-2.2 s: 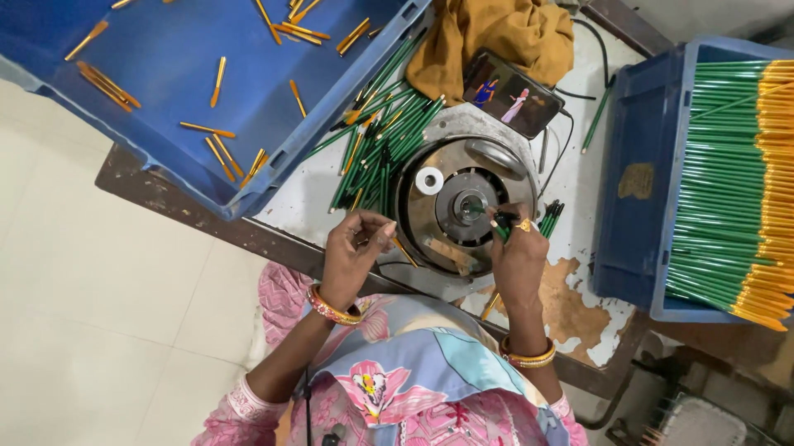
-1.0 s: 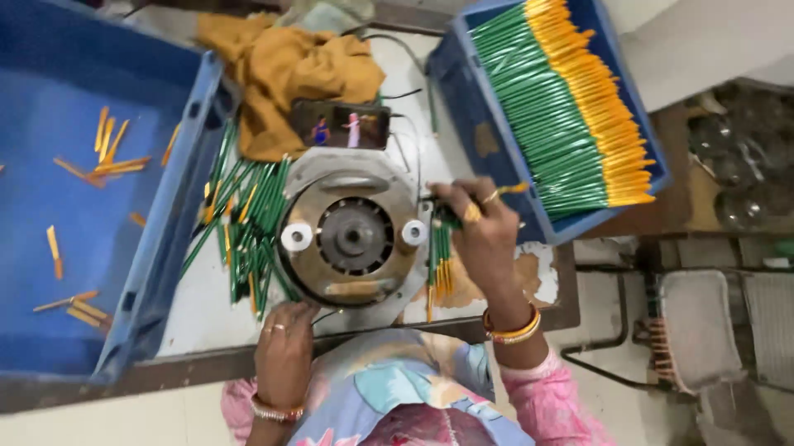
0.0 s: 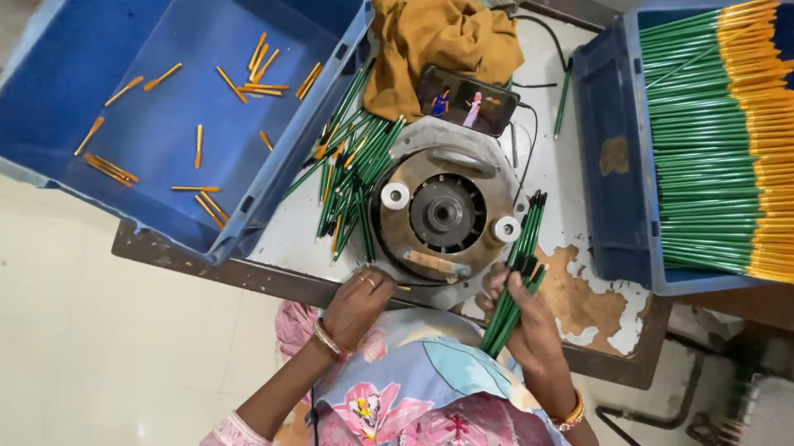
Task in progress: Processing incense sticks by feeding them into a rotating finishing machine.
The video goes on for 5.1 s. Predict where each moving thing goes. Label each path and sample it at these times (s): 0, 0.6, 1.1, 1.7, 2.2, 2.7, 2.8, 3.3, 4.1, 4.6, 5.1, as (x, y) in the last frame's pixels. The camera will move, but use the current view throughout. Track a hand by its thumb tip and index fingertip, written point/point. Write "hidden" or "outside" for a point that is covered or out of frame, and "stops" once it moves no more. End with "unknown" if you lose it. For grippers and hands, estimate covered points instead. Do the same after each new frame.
bunch of green sticks: (512, 310) (530, 273) (531, 274) (545, 267) (478, 232) (475, 232) (478, 231) (698, 235) (512, 319) (546, 300) (564, 292)
green stick: hidden (471, 265) (475, 270) (491, 238) (457, 223) (457, 224) (464, 226) (721, 204) hidden hidden hidden
green stick: hidden hidden hidden hidden hidden hidden hidden hidden hidden (540, 299) (496, 279)
gold brush tip: (402, 289) (411, 277) (415, 284) (450, 229) hidden hidden hidden (788, 223) hidden hidden hidden
left hand: (382, 297)/(388, 290) (412, 287)/(417, 271) (413, 289)/(421, 279) (447, 236)/(436, 189) (326, 244)/(315, 235) (336, 247)/(331, 239) (339, 240)/(332, 231) (387, 198)/(381, 183) (306, 242)/(302, 233) (328, 235)/(321, 233) (420, 287)/(425, 272)
right hand: (515, 273)/(498, 284) (513, 251)/(505, 254) (515, 259)/(507, 261) (519, 246)/(522, 244) (473, 238)/(470, 219) (471, 239)/(476, 220) (471, 240)/(480, 217) (660, 194)/(663, 181) (512, 301)/(492, 307) (563, 260)/(545, 268) (546, 276)/(540, 272)

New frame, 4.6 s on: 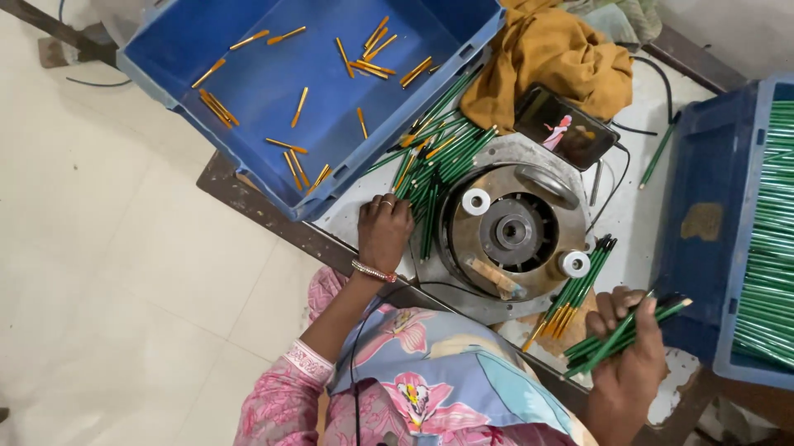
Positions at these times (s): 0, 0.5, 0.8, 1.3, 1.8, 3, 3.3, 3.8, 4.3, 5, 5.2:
bunch of green sticks: (620, 334) (655, 330) (647, 328) (624, 320) (646, 306) (562, 252) (565, 250) outside outside (654, 353) (581, 336)
second bunch of green sticks: (428, 183) (428, 183) (428, 183) (428, 183) (428, 183) (428, 183) (428, 183) (428, 183) (428, 183) (441, 167) (443, 163)
green stick: (614, 332) (584, 298) (588, 296) (576, 300) (592, 269) (541, 238) (545, 239) outside hidden hidden hidden
gold brush tip: hidden (515, 282) (514, 279) (500, 287) (526, 253) hidden hidden hidden hidden hidden hidden
left hand: (408, 213)/(402, 209) (501, 284)/(510, 271) (512, 289)/(518, 274) (508, 293)/(511, 270) (481, 250)/(474, 225) (430, 230)/(428, 219) (413, 218)/(409, 207) (395, 192)/(397, 180) (393, 200)/(384, 181) (420, 200)/(414, 174) (417, 184)/(413, 169)
right hand: (652, 301)/(628, 304) (642, 309)/(631, 305) (632, 301)/(616, 300) (595, 298)/(587, 302) (644, 277)/(631, 282) (546, 249)/(560, 241) (545, 242)/(560, 241) (788, 278)/outside outside (633, 325)/(635, 328) (564, 320)/(563, 322)

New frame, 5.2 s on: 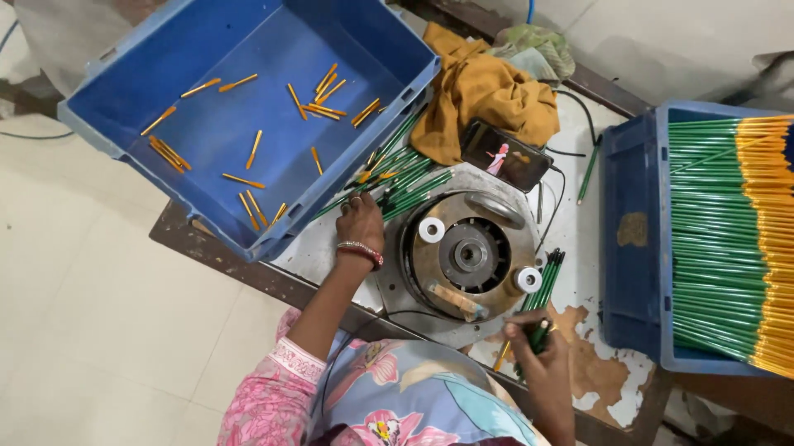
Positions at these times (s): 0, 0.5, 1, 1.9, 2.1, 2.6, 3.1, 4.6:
bunch of green sticks: (535, 339) (529, 320) (551, 282) (465, 355) (465, 354) (549, 353) (496, 346) (461, 330)
second bunch of green sticks: (391, 196) (361, 216) (396, 270) (447, 319) (440, 323) stops
left hand: (369, 218)/(363, 204) (343, 244)/(336, 221) (410, 279)/(413, 279) (457, 315)/(472, 307) (458, 321)/(468, 307) (462, 324)/(470, 310) (464, 328)/(459, 300) (453, 315)/(478, 317)
right hand: (518, 326)/(517, 329) (503, 317)/(503, 306) (519, 272)/(505, 268) (462, 357)/(453, 335) (458, 362)/(459, 338) (510, 335)/(526, 336) (476, 315)/(489, 304) (465, 345)/(454, 326)

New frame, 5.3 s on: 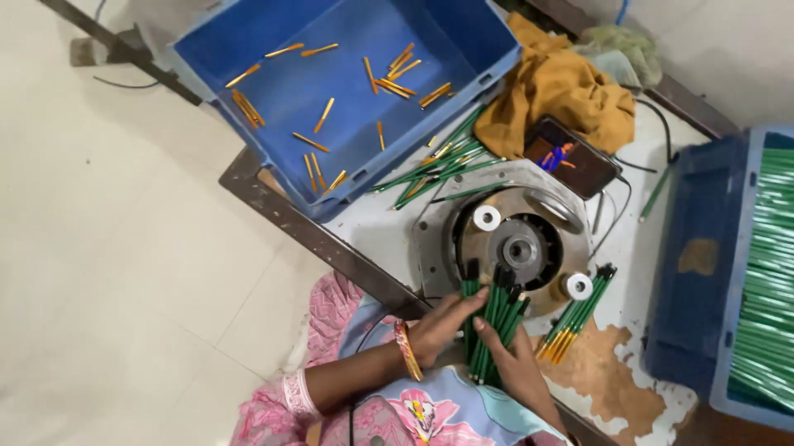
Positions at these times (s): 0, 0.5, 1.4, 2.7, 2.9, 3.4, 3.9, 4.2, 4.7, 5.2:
bunch of green sticks: (499, 328) (479, 356) (544, 349) (597, 341) (582, 356) (629, 356) (621, 362) (640, 374) (554, 285) (548, 282)
green stick: hidden hidden hidden hidden hidden (577, 323) (569, 330) (579, 330) (536, 269) (529, 265)
gold brush tip: (324, 115) (324, 115) hidden hidden hidden (501, 316) (504, 325) (524, 308) hidden hidden
left hand: (481, 295)/(503, 303) (525, 349)/(510, 341) (335, 94)/(335, 84) (508, 325)/(514, 319) (512, 342)/(518, 336) (503, 323)/(510, 313) (508, 326)/(514, 316) (523, 314)/(532, 290) (519, 235)/(533, 204) (440, 236)/(435, 224)
right hand: (485, 323)/(487, 307) (464, 352)/(459, 325) (540, 328)/(530, 324) (599, 315)/(589, 310) (607, 324)/(592, 321) (630, 321)/(632, 324) (610, 329)/(614, 333) (604, 341)/(620, 344) (544, 290)/(563, 268) (533, 287)/(562, 262)

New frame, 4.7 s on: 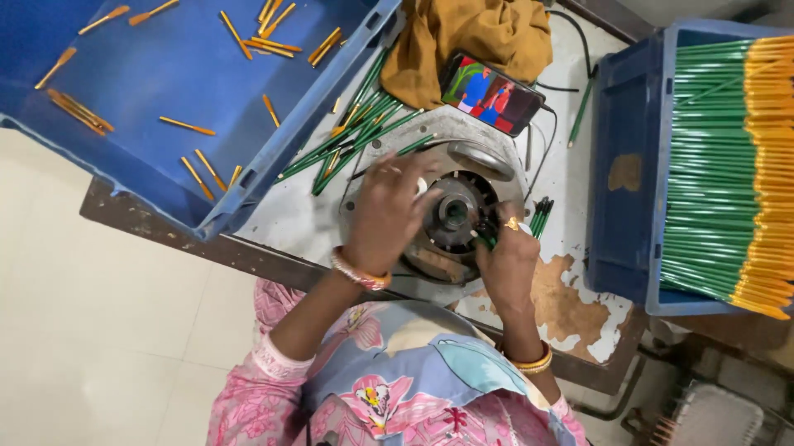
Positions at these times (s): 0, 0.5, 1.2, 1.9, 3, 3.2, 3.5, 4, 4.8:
bunch of green sticks: (489, 230) (483, 228) (493, 288) (491, 297) (591, 288) (577, 285) (554, 293) (487, 218) (503, 256)
green stick: (469, 218) (462, 215) (430, 245) outside (432, 229) (431, 231) (482, 216) (346, 173) (450, 267)
green stick: hidden hidden hidden hidden (541, 264) (533, 262) (495, 244) (462, 209) (470, 254)
gold brush tip: (236, 35) (236, 35) (236, 35) (236, 35) (449, 262) (446, 263) hidden hidden hidden
left hand: (439, 195)/(444, 159) (355, 218)/(346, 205) (420, 268)/(428, 256) (234, 30)/(197, 36) (455, 271)/(458, 258) (453, 270)/(455, 259) (457, 230)/(464, 200) (371, 189)/(360, 178) (444, 274)/(455, 262)
right hand: (481, 237)/(493, 212) (471, 236)/(492, 205) (481, 258)/(478, 260) (489, 278)/(487, 275) (589, 257)/(585, 257) (575, 256)/(569, 255) (523, 266)/(538, 262) (469, 222)/(488, 207) (482, 241)/(479, 240)

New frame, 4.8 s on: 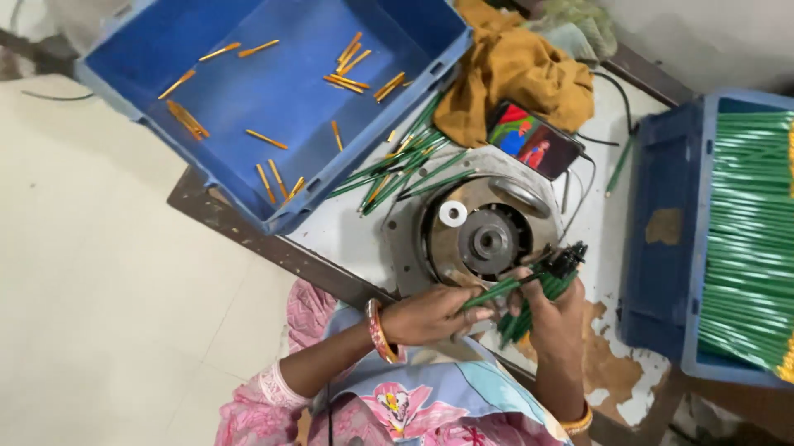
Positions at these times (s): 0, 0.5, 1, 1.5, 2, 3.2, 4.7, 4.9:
bunch of green sticks: (543, 291) (529, 330) (604, 345) (632, 347) (618, 353) (518, 259) (553, 328) (571, 331)
green stick: (490, 295) (333, 16) outside (460, 231) (462, 233) (407, 230) (320, 10) (314, 14)
green stick: (511, 285) (337, 13) outside (467, 224) (469, 226) (415, 222) (330, 8) (324, 17)
green stick: hidden (520, 339) (571, 323) (555, 294) (554, 294) (501, 247) hidden hidden
gold brush tip: (349, 48) (342, 38) (337, 29) (482, 248) (483, 246) hidden hidden hidden
gold brush tip: (355, 63) (355, 63) (355, 63) (355, 63) (355, 63) (355, 63) (355, 63) (330, 57)
left hand: (485, 301)/(495, 292) (326, 49)/(318, 43) (322, 36)/(312, 32) (488, 259)/(497, 261) (490, 256)/(505, 270) (428, 251)/(444, 257) (337, 66)/(311, 44) (317, 58)/(295, 52)
right hand: (524, 274)/(520, 273) (528, 309)/(520, 299) (602, 317)/(602, 304) (606, 316)/(617, 319) (597, 319)/(612, 324) (509, 262)/(520, 244) (546, 303)/(546, 294) (568, 304)/(564, 300)

